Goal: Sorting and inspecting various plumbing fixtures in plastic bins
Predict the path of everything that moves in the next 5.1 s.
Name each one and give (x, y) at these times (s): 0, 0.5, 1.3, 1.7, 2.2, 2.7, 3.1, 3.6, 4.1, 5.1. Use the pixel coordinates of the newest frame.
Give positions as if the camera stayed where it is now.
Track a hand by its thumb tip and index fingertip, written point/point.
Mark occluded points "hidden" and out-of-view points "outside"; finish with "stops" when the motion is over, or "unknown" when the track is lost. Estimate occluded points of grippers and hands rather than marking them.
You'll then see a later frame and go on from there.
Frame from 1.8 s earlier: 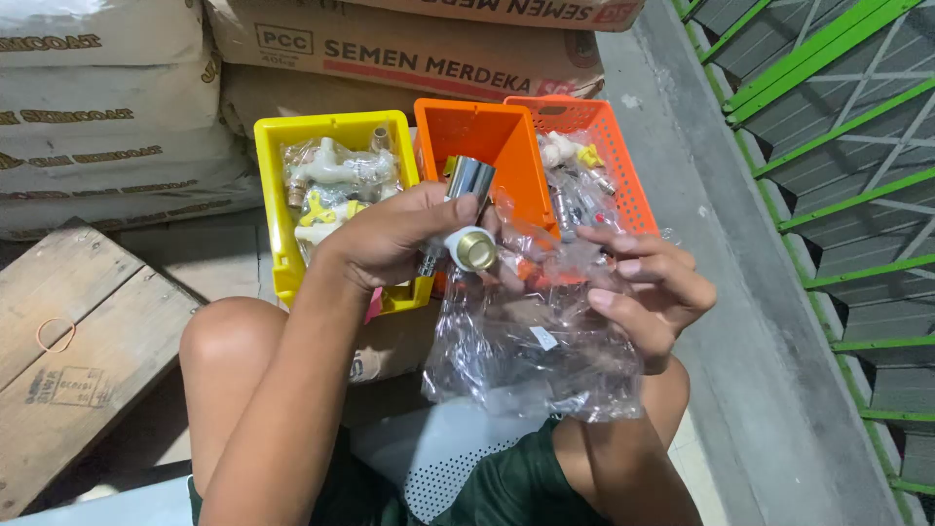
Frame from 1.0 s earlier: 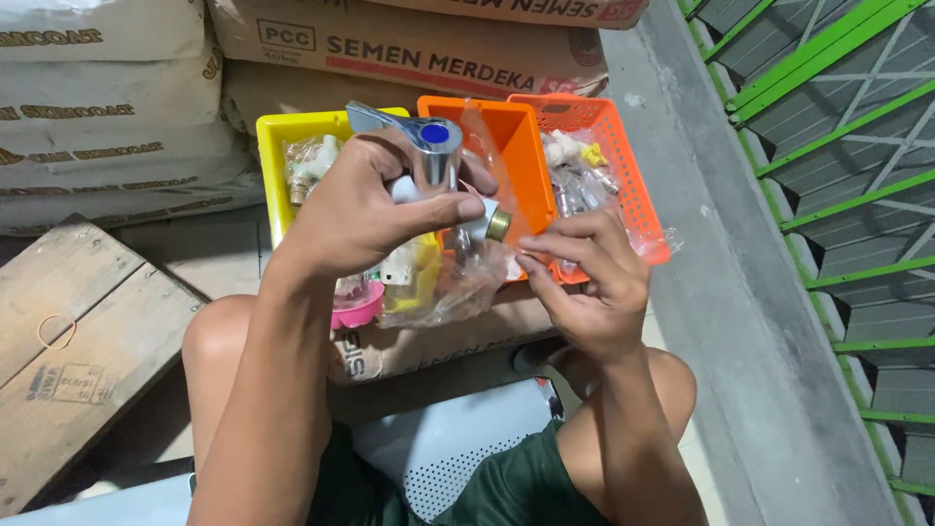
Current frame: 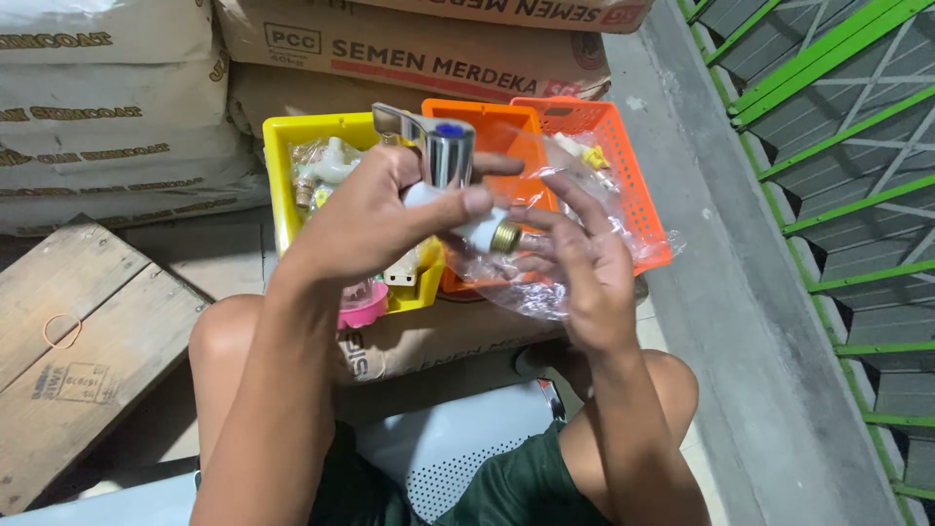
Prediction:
white faucet with chrome lever handle: (447, 190) (461, 255) (500, 200) (561, 170) (586, 189) (622, 188) (614, 180) (629, 183) (581, 200) (500, 261)
clear plastic bag with small white label: (544, 256) (523, 263) (494, 295) (524, 250) (520, 261) (532, 195) (540, 220) (539, 211) (512, 254) (490, 283)
left hand: (492, 196)/(520, 167) (497, 293)/(433, 287) (531, 216)/(488, 222) (506, 222)/(514, 191) (494, 235)/(496, 204) (460, 223)/(496, 188) (478, 215)/(495, 201) (508, 210)/(497, 191) (512, 213)/(509, 197) (520, 214)/(519, 198)
right hand: (559, 226)/(552, 181) (572, 216)/(542, 192) (527, 255)/(534, 208) (602, 210)/(594, 192) (639, 221)/(616, 201) (673, 209)/(663, 196) (645, 220)/(654, 204) (670, 229)/(681, 212) (628, 223)/(619, 204) (502, 294)/(524, 243)

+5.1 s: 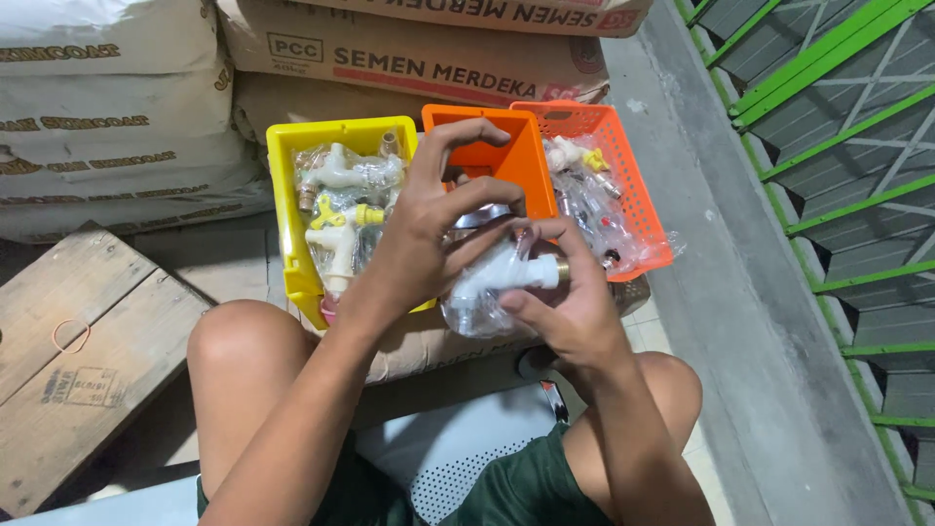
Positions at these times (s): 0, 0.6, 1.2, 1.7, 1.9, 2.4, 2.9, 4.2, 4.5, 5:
white faucet with chrome lever handle: (500, 263) (535, 212) (525, 208) (517, 192) (515, 186) (517, 193) (534, 214) (668, 187) (645, 168) (616, 168)
clear plastic bag with small white label: (489, 285) (534, 207) (534, 211) (522, 201) (519, 191) (513, 189) (529, 206) (656, 178) (645, 162) (618, 167)
left hand: (518, 217)/(517, 201) (539, 221)/(518, 173) (530, 223)/(518, 189) (517, 206)/(504, 178) (518, 213)/(503, 184) (514, 214)/(503, 197) (525, 229)/(525, 204) (502, 184)/(501, 164) (422, 131)/(429, 120) (397, 132)/(401, 120)
right hand: (502, 295)/(523, 246) (546, 239)/(564, 232) (596, 229)/(634, 155) (606, 210)/(592, 205) (561, 225)/(561, 223) (563, 227)/(572, 194) (540, 246)/(560, 192) (654, 172)/(719, 124) (621, 174)/(665, 134) (551, 168)/(580, 139)

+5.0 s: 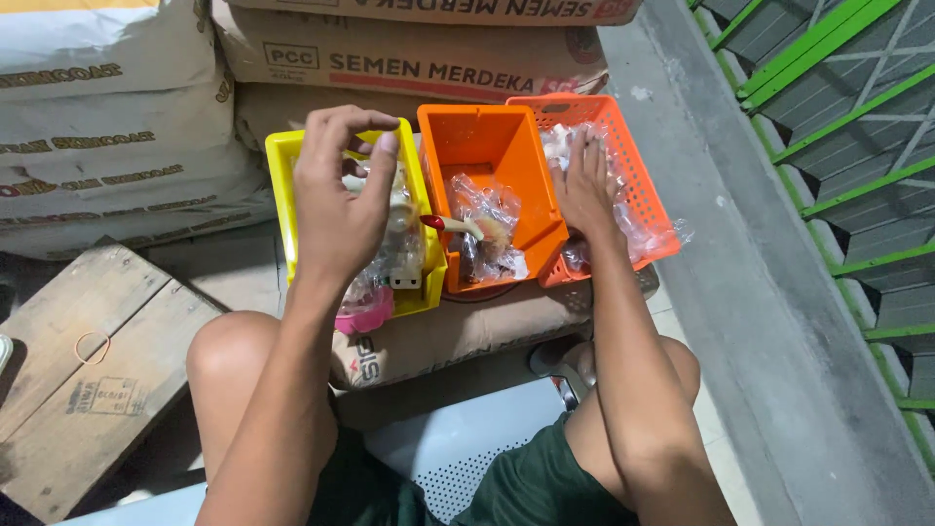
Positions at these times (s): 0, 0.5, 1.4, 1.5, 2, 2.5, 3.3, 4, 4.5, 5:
white faucet with chrome lever handle: (618, 159) (585, 162) stops
clear plastic bag with small white label: (620, 158) (588, 165) stops
off-white faucet with brass nozzle: (383, 176) (383, 176) (383, 176) (389, 182) (391, 182) (398, 163) (488, 192) (502, 194) (494, 217) (498, 226)
clear plastic bag: (382, 182) (382, 182) (382, 182) (391, 189) (392, 183) (403, 166) (474, 188) (498, 192) (473, 201) (497, 191)
paintbrush with red-tipped handle: (466, 226) (466, 226) (486, 190) (487, 200) (466, 213) (476, 231) (472, 227) (468, 225) (468, 225) hidden
left hand: (389, 135)/(393, 124) (388, 185)/(392, 161) (400, 239)/(385, 177) (395, 248)/(391, 192) (397, 226)/(406, 193) (374, 140)/(381, 124) (464, 182)/(460, 180) (440, 162)/(457, 138) (397, 140)/(417, 145) (465, 178)/(465, 168)
right hand: (551, 162)/(580, 131) (498, 217)/(487, 175) (478, 216)/(478, 201) (482, 211)/(474, 191) (469, 234)/(470, 193) (482, 222)/(480, 184) (522, 207)/(501, 210) (528, 200)/(514, 188) (525, 218)/(510, 203) (499, 247)/(502, 190)

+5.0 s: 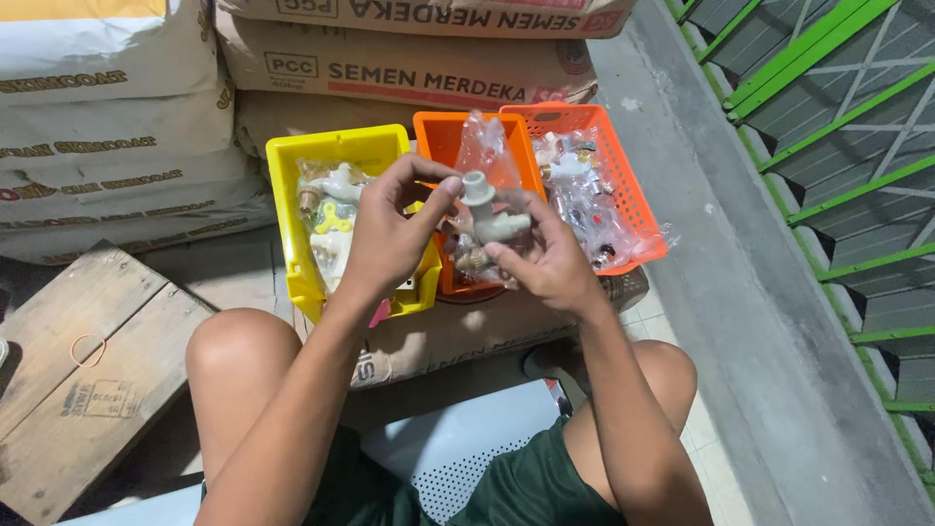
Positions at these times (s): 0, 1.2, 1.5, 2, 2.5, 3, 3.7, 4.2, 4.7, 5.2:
off-white faucet with brass nozzle: (488, 224) (469, 265) (460, 267) (455, 270) (468, 270) (510, 195) (498, 175) (487, 231) (480, 228) (475, 241)
clear plastic bag: (486, 190) (480, 245) (487, 231) (486, 231) (485, 239) (527, 190) (509, 169) (489, 209) (480, 198) (485, 210)
left hand: (456, 180)/(457, 171) (485, 194)/(493, 198) (476, 189)/(486, 195) (480, 195)/(494, 202) (491, 206)/(501, 203) (476, 195)/(451, 168) (451, 175)/(452, 157) (467, 191)/(474, 168) (450, 175)/(455, 149) (464, 187)/(470, 165)
right hand: (490, 247)/(493, 192) (527, 214)/(528, 191) (554, 205)/(547, 201) (518, 217)/(527, 186) (479, 245)/(497, 189) (565, 189)/(581, 184) (576, 198)/(561, 174) (528, 197)/(491, 199) (514, 194)/(484, 209) (499, 199)/(476, 223)

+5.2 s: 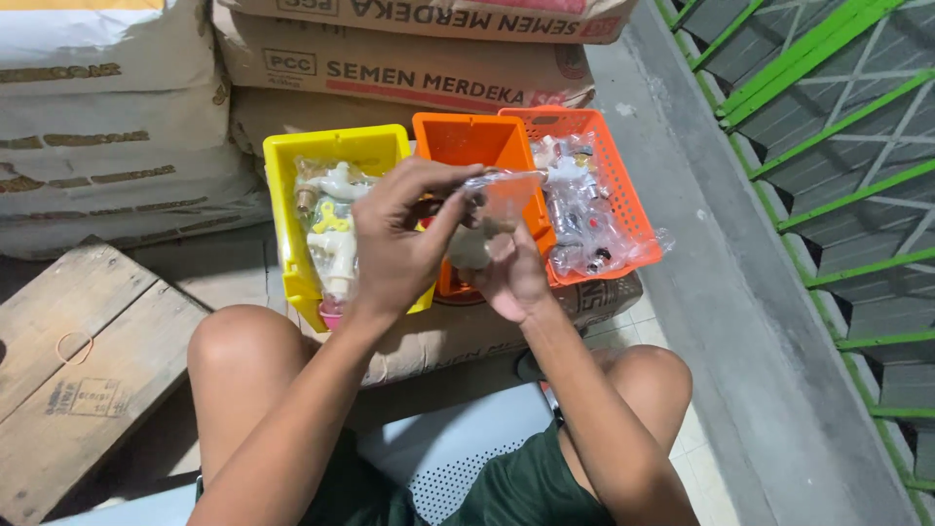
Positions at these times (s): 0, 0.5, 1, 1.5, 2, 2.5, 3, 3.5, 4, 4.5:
off-white faucet with brass nozzle: (476, 243) (481, 231) (444, 225) (458, 232) (521, 251) (503, 248) (596, 247) (544, 235) (514, 206) (489, 217)
clear plastic bag: (491, 212) (451, 161) (382, 151) (335, 160) (346, 167) (461, 184) (502, 198) stops
paintbrush with red-tipped handle: hidden hidden hidden hidden (465, 230) (536, 210) (623, 185) (563, 188) (609, 171) (610, 194)
left hand: (469, 189)/(475, 167) (464, 182)/(460, 206) (392, 145)/(407, 173) (304, 128)/(329, 147) (306, 121)/(326, 139) (428, 148)/(402, 102) (486, 167)/(473, 112) (539, 270)/(534, 213) (514, 220)/(516, 227) (467, 186)/(507, 246)
right hand: (500, 201)/(476, 225) (510, 203)/(481, 217) (482, 238)/(474, 214) (492, 236)/(491, 209) (541, 209)/(532, 186) (483, 236)/(475, 217) (640, 183)/(618, 173) (585, 196)/(561, 184) (616, 195)/(609, 167) (642, 201)/(604, 187)

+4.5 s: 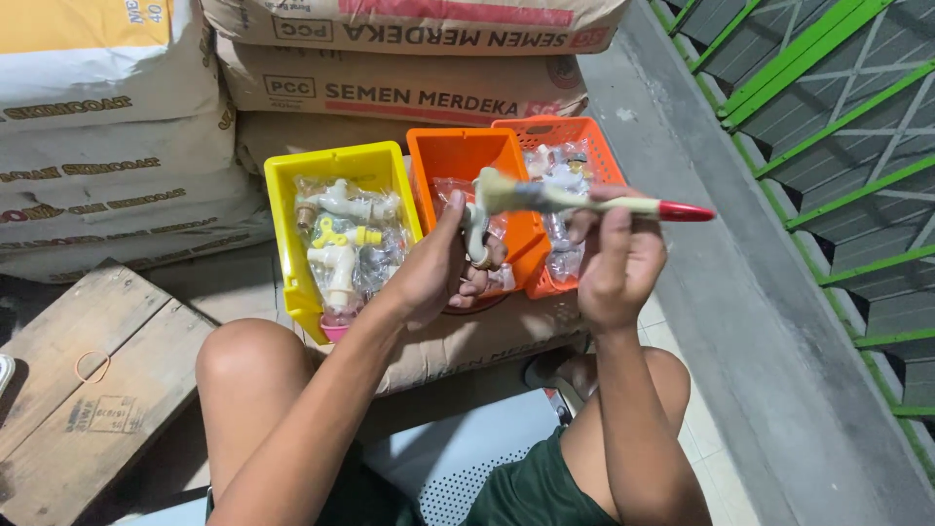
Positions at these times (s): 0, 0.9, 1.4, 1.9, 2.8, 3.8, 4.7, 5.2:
off-white faucet with brass nozzle: (478, 226) (481, 226) (465, 221) (464, 221) (460, 212) (447, 229) (467, 261) (471, 257)
paintbrush with red-tipped handle: (587, 200) (589, 225) (557, 230) (568, 223) (557, 225) (558, 232) (580, 232) (575, 219)
left hand: (455, 197)/(498, 254) (462, 198)/(496, 247) (448, 193)/(490, 232) (450, 183)/(486, 220) (446, 194)/(461, 213) (464, 206)/(478, 238) (453, 183)/(495, 221) (453, 197)/(459, 254)
right hand: (622, 205)/(586, 193) (588, 218)/(560, 217) (559, 232)/(537, 220) (570, 229)/(549, 215) (560, 225)/(539, 215) (585, 234)/(547, 223) (633, 220)/(578, 227) (595, 211)/(559, 219)

